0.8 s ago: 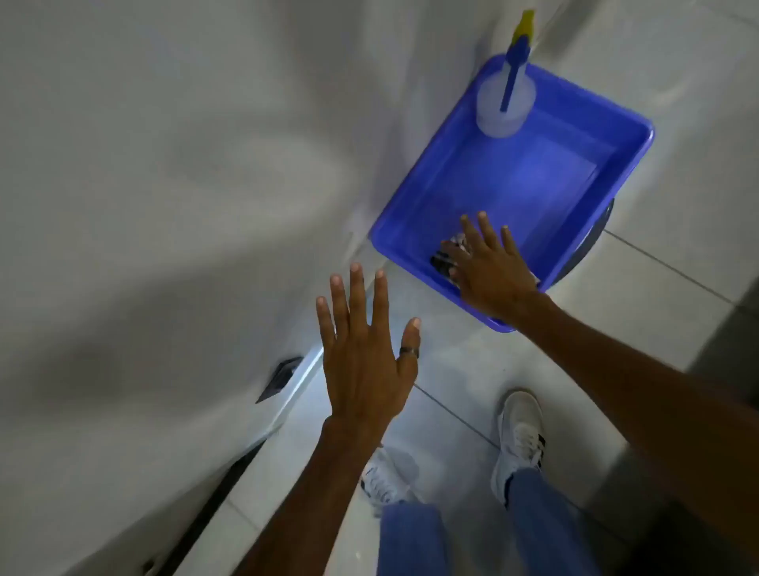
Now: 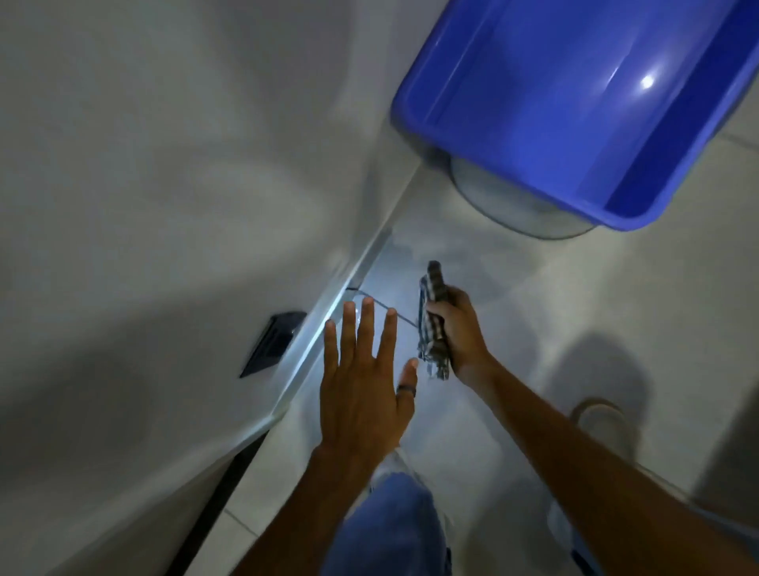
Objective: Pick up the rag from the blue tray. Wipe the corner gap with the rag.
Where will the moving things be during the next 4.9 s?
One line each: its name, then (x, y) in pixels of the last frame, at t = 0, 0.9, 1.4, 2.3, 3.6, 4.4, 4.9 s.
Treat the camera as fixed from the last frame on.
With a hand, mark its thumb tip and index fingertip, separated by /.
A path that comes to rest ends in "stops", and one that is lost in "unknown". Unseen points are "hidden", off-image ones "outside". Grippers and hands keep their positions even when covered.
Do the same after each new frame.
checkered rag: (434, 321) (391, 219) (406, 193) (418, 179) (323, 340) (348, 294) (329, 337)
left hand: (418, 359)/(391, 304) (366, 267)/(380, 222) (368, 263)/(383, 219) (359, 270)/(377, 227) (342, 293)/(363, 249) stops
right hand: (426, 308)/(425, 293) (384, 234)/(403, 219) (395, 206)/(414, 194) (409, 185)/(430, 178) (303, 350)/(341, 327) (321, 302)/(359, 280) (310, 347)/(344, 319)

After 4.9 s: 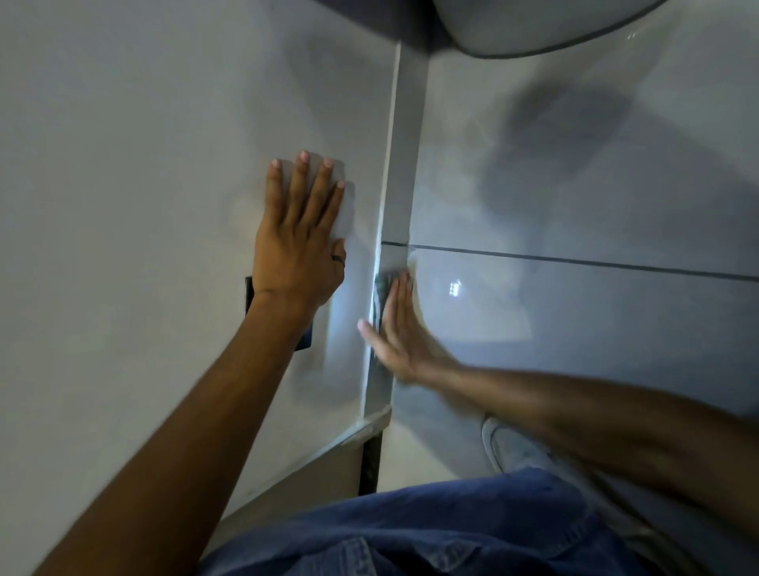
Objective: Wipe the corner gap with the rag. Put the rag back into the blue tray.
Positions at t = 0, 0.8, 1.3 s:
checkered rag: (382, 303) (400, 125) outside
left hand: (347, 234)/(344, 167) (353, 217)/(338, 153) (345, 69)/(272, 27)
right hand: (356, 319)/(399, 280) (392, 141)/(417, 101) outside

